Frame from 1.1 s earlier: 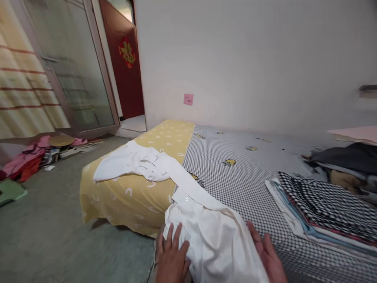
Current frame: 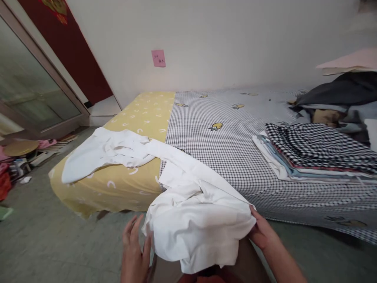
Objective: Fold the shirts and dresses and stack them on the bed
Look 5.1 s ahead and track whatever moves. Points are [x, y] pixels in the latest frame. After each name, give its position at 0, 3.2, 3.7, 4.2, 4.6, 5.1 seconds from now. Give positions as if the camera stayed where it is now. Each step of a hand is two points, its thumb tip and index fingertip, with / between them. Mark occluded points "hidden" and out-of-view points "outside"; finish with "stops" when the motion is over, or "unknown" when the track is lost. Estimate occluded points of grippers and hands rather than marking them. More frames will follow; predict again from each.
white long-sleeved shirt: [197, 220] [200, 163] [210, 158] [200, 156] [199, 151] [202, 146]
left hand: [148, 232]/[142, 216] [141, 183]/[139, 176] [135, 167]/[136, 169] [145, 116]/[135, 112] [177, 131]/[174, 132] [183, 130]/[180, 118]
right hand: [244, 204]/[238, 202] [237, 162]/[236, 155] unknown

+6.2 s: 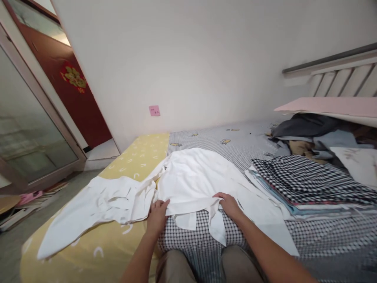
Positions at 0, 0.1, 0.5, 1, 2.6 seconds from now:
white long-sleeved shirt: [194, 182] [194, 181] [198, 195] [192, 200] [199, 198]
left hand: [163, 213]/[168, 200] [164, 210]/[168, 204] [162, 228]/[168, 233] [171, 247]/[171, 247] [179, 215]/[181, 202]
right hand: [221, 202]/[213, 199] [221, 202]/[213, 199] [229, 216]/[218, 214] [226, 228]/[213, 211] [229, 219]/[220, 211]

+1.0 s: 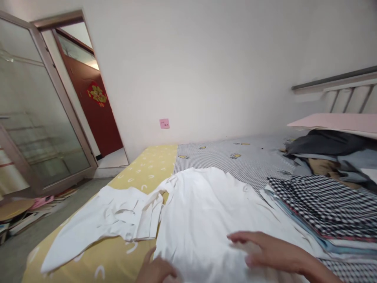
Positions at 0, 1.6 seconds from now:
left hand: [179, 276]/[179, 275] [188, 236]/[190, 221]
right hand: [244, 260]/[227, 236] [245, 248]/[234, 236]

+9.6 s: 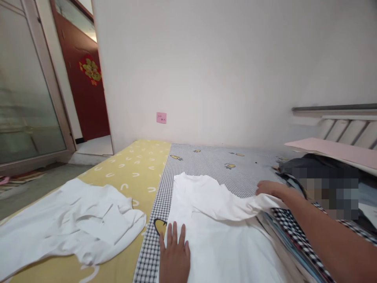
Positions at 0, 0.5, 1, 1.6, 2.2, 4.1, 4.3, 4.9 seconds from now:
white long-sleeved shirt: [218, 236] [205, 233] [220, 240] [217, 254] [216, 254] [204, 224] [199, 219] [207, 232]

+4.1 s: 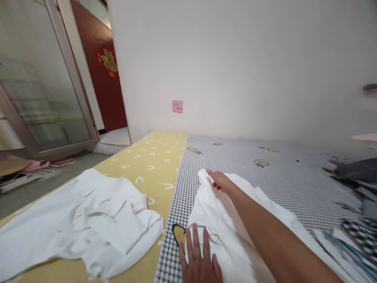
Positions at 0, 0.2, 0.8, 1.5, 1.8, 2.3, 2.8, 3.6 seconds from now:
white long-sleeved shirt: [236, 236] [227, 228] [241, 250] [247, 250] [248, 248] [234, 240] [233, 241] [268, 278]
left hand: [218, 252]/[205, 229] [219, 252]/[204, 228] [210, 249]/[207, 227] [212, 247]/[206, 227] [210, 247]/[205, 227] [208, 246]/[204, 226] [207, 246]/[205, 227] [211, 223]/[199, 205]
right hand: [207, 172]/[210, 177] [199, 175]/[199, 173] [259, 193]/[256, 190] [299, 190]/[306, 199] [326, 188]/[337, 197] [243, 161]/[244, 169] [234, 197]/[237, 189] outside

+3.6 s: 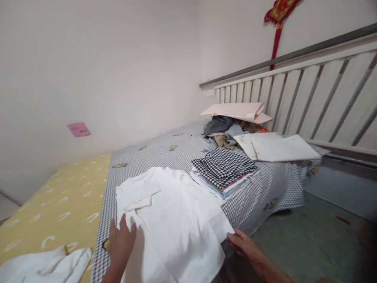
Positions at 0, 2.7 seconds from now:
white long-sleeved shirt: [168, 220] [142, 225]
left hand: [131, 220]/[123, 215] [48, 216]/[44, 218]
right hand: [229, 229]/[227, 231] [158, 239]/[152, 226]

